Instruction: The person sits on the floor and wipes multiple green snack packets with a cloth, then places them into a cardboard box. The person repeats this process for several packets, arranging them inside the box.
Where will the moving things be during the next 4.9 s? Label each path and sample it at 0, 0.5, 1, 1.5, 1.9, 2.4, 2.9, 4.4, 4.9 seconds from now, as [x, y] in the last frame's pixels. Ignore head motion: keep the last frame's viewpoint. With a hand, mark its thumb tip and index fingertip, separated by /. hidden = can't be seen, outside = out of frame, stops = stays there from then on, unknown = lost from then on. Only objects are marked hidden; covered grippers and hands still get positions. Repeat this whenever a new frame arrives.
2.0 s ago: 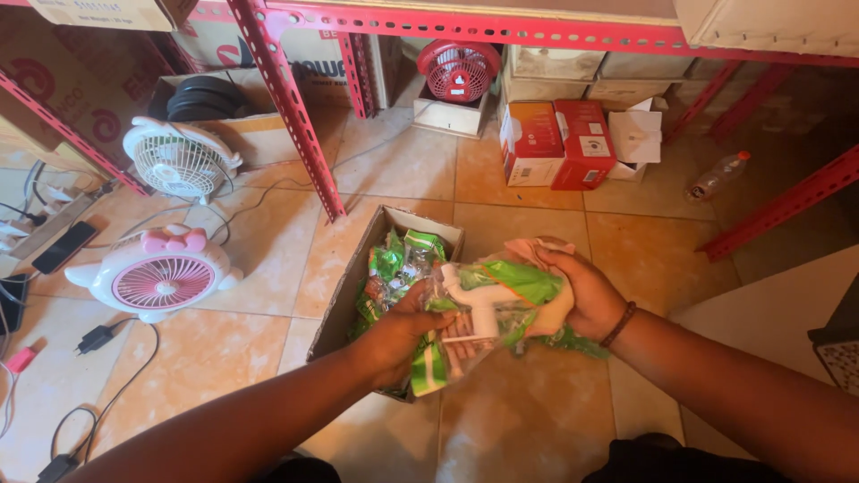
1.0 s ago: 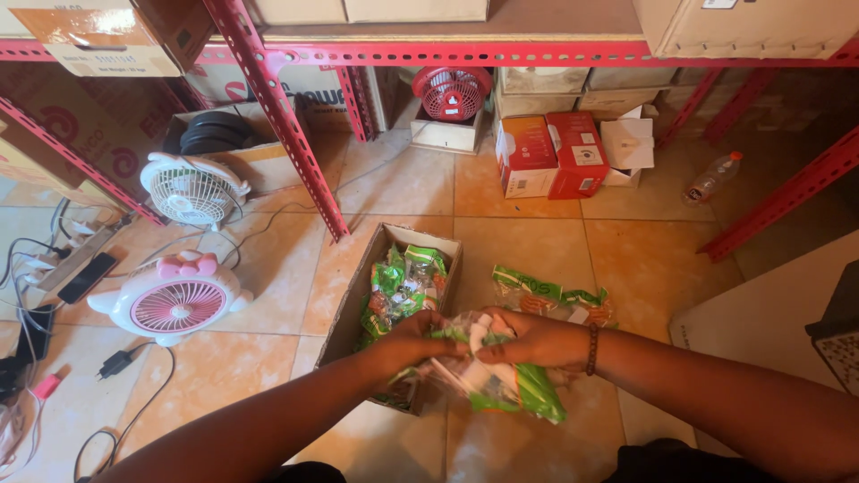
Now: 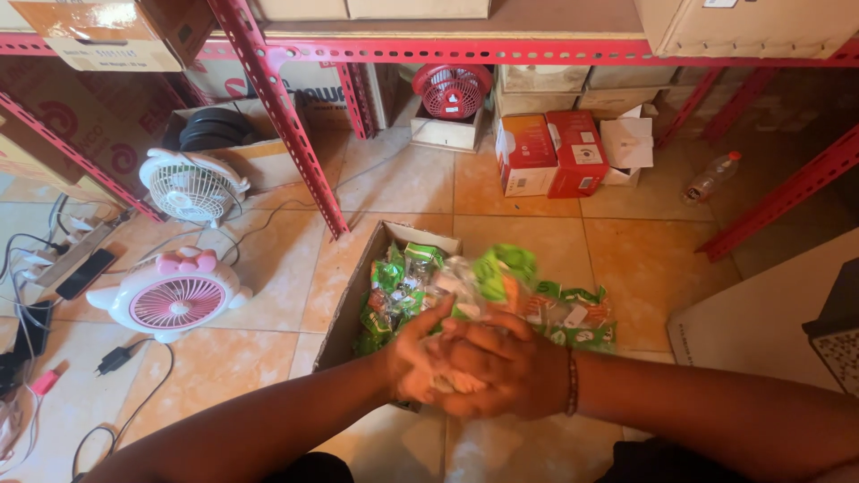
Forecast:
peach-pink cloth: [436, 360] [493, 266] [440, 335] [544, 309] [586, 350] [601, 361] [601, 373] [583, 378] [535, 329]
green and clear plastic packet: [483, 293] [459, 347] [489, 296] [470, 322] [494, 274] [489, 302] [485, 318] [485, 325] hidden
green and clear plastic packet: hidden hidden hidden hidden hidden hidden hidden [398, 333] [438, 328]
left hand: [452, 306]/[468, 336] [453, 310]/[497, 350] [442, 333]/[482, 332] [467, 323]/[468, 326] [498, 311]/[471, 268] [503, 328]/[479, 297] [513, 350]/[490, 311] [399, 327]/[384, 322] [420, 288]/[399, 300]
right hand: [458, 392]/[434, 386] [508, 300]/[480, 279] [480, 388]/[468, 380] [554, 294]/[544, 288] [567, 315]/[571, 320] [578, 341]/[583, 343] [584, 345]/[587, 354] [555, 343]/[561, 349] [534, 285]/[535, 289]

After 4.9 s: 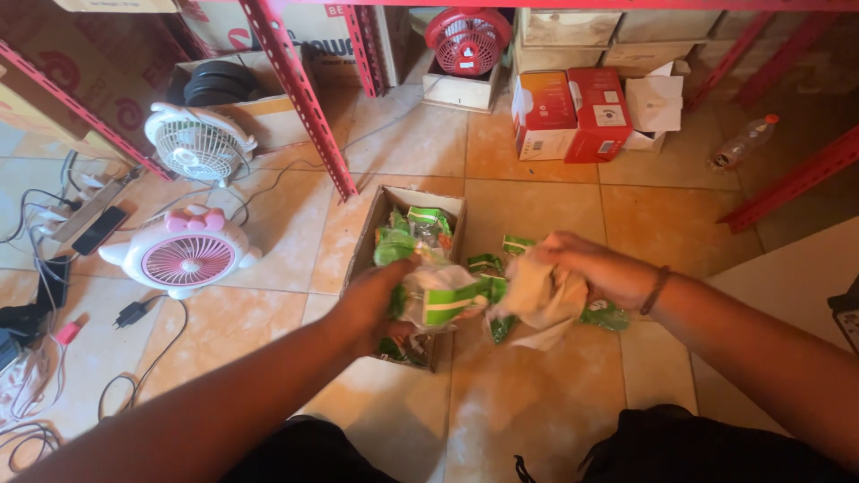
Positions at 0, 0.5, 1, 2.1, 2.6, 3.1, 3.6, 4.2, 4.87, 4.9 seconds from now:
peach-pink cloth: [544, 298] [493, 283] [474, 319] [485, 363] [501, 277] [517, 286] [463, 315] [468, 320] [474, 367] [471, 367]
green and clear plastic packet: [443, 295] [491, 323] [486, 367] [485, 328] [474, 332] [478, 293] [449, 378] [425, 364] [430, 284] [430, 284]
left hand: [424, 253]/[403, 265] [452, 264]/[478, 288] [445, 282]/[478, 305] [461, 285]/[482, 287] [446, 283]/[459, 268] [463, 268]/[463, 268] [433, 260]/[455, 245] [441, 276]/[482, 306] [397, 249]/[444, 271] [395, 249]/[440, 263]
right hand: [544, 252]/[545, 256] [512, 317]/[500, 271] [494, 317]/[482, 305] [496, 377]/[473, 363] [488, 305]/[477, 253] [480, 292]/[483, 273] [462, 372]/[441, 322] [500, 331]/[477, 297] [483, 330]/[464, 281] [476, 328]/[457, 280]

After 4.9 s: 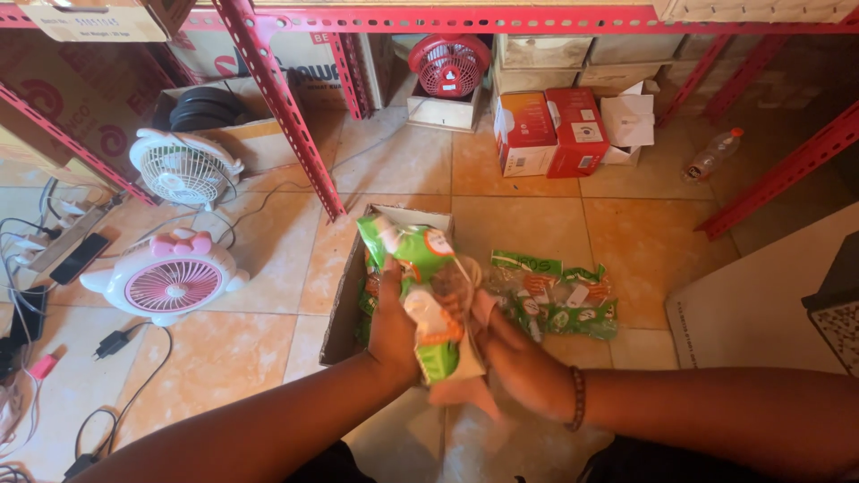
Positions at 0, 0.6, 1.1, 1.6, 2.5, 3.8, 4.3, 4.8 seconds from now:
peach-pink cloth: [470, 376] [496, 329] [466, 333] [522, 299] [635, 342] [614, 350] [618, 350] [611, 344]
green and clear plastic packet: [427, 295] [434, 288] [433, 369] [458, 330] [551, 300] stops
left hand: [391, 262]/[436, 275] [407, 266]/[430, 277] [411, 321]/[428, 311] [463, 292]/[481, 312] [553, 304]/[533, 272] [432, 293]/[432, 282] [409, 284]/[407, 276] [410, 264]/[388, 229]
right hand: [474, 337]/[453, 290] [493, 333]/[484, 303] [493, 329]/[467, 289] [556, 283]/[534, 268] [648, 321]/[633, 325] [622, 335]/[612, 332] [634, 329]/[619, 336] [593, 322]/[586, 307]

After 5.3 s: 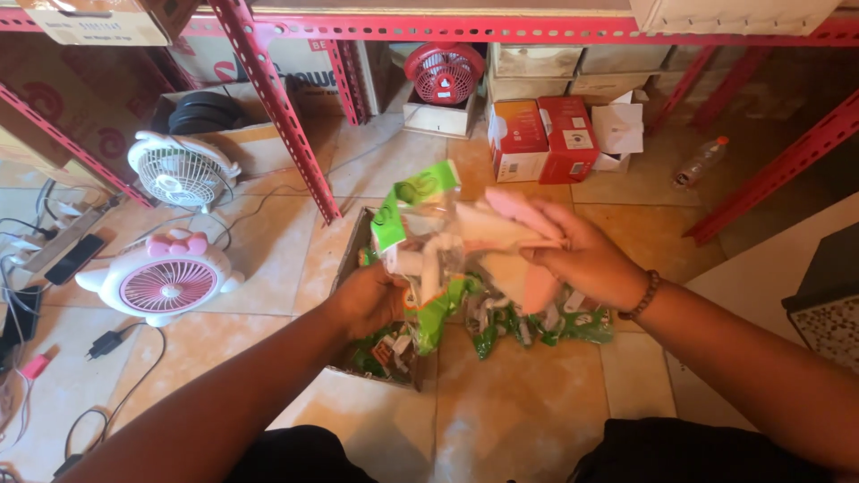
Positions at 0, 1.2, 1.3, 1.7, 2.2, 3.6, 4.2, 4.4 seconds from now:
peach-pink cloth: [513, 248] [426, 384] [439, 375] [504, 257] [504, 282] [514, 268] [437, 355] [431, 347]
green and clear plastic packet: [424, 255] [524, 290] [521, 287] [463, 326] [460, 298] [469, 331] [433, 274] [455, 275]
left hand: [409, 273]/[435, 257] [484, 298]/[476, 289] [442, 294]/[434, 286] [460, 309]/[483, 308] [426, 269]/[467, 261] [458, 284]/[504, 309] [406, 262]/[445, 269] [433, 270]/[474, 278]
right hand: [534, 262]/[525, 205] [466, 402]/[435, 380] [467, 406]/[427, 388] [504, 289]/[483, 268] [479, 292]/[469, 288] [532, 289]/[529, 240] [430, 371]/[422, 372] [443, 355]/[419, 345]

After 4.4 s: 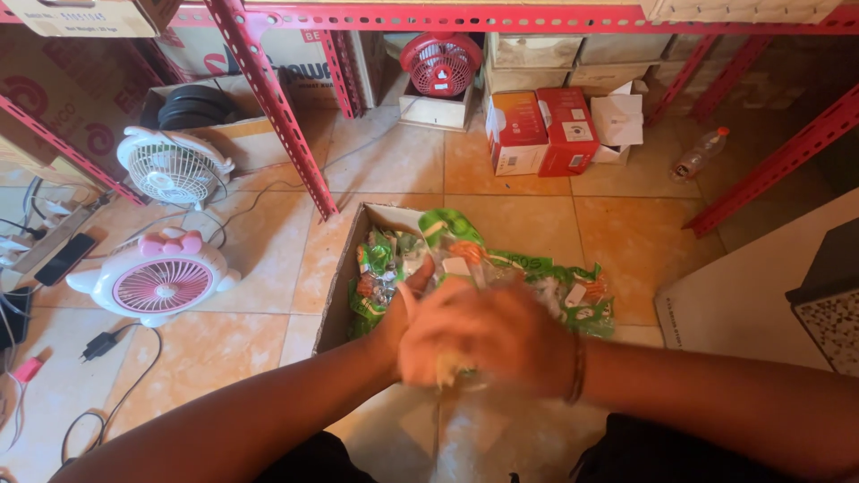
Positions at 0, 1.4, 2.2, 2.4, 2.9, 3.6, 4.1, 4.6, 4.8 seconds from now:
peach-pink cloth: [438, 342] [573, 352] [601, 358] [597, 356] [588, 357] [584, 354] [577, 361] [514, 315] [511, 271]
green and clear plastic packet: [456, 268] [522, 223] [530, 262] [533, 261] [525, 275] stops
green and clear plastic packet: hidden hidden hidden hidden hidden [380, 269] [361, 279] [405, 277] [421, 297]
left hand: [435, 264]/[476, 271] [523, 258]/[470, 235] [534, 311]/[497, 275] [537, 321]/[507, 276] [485, 262]/[471, 234] [391, 288]/[371, 288] [359, 248]/[354, 243] [376, 255]/[392, 240] [398, 271]/[420, 244]
right hand: [450, 350]/[426, 341] [552, 309]/[559, 302] [578, 336]/[580, 328] [574, 335]/[576, 327] [568, 339]/[569, 324] [560, 339]/[563, 324] [547, 332]/[550, 316] [548, 325]/[509, 275] [526, 293]/[523, 213]

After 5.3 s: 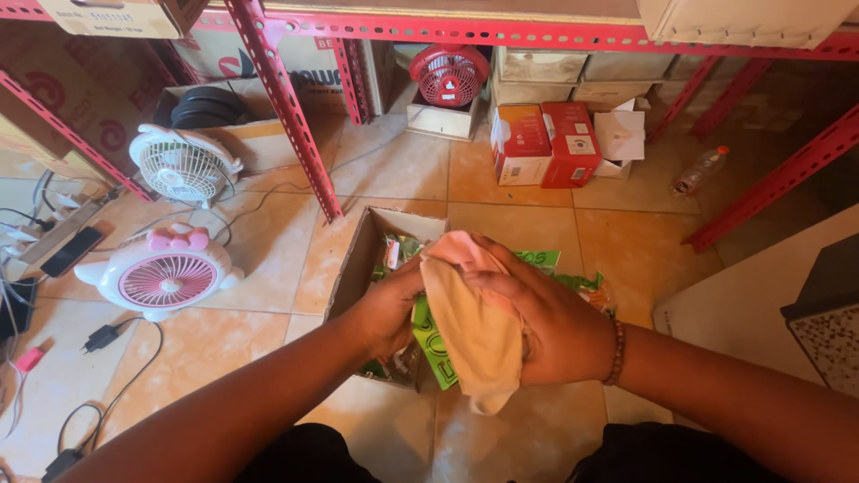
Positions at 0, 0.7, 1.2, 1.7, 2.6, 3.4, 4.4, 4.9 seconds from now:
peach-pink cloth: [472, 319] [474, 251] [555, 217] [452, 326] [521, 335] [526, 365] [487, 275] [516, 282]
green and clear plastic packet: [435, 335] [450, 247] [489, 280] [470, 257] [472, 255] [469, 255] [457, 248] [452, 241]
left hand: [442, 273]/[467, 258] [496, 300]/[491, 284] [458, 262]/[490, 279] [426, 242]/[469, 268] [465, 261]/[472, 256] [487, 283]/[488, 272] [489, 299]/[487, 295] [467, 270]/[442, 235]
right hand: [488, 357]/[471, 282] [507, 273]/[490, 230] [587, 208]/[590, 190] [433, 405]/[405, 395] [543, 251]/[484, 268] [499, 281]/[489, 328] [478, 349]/[496, 283] [496, 320]/[491, 291]

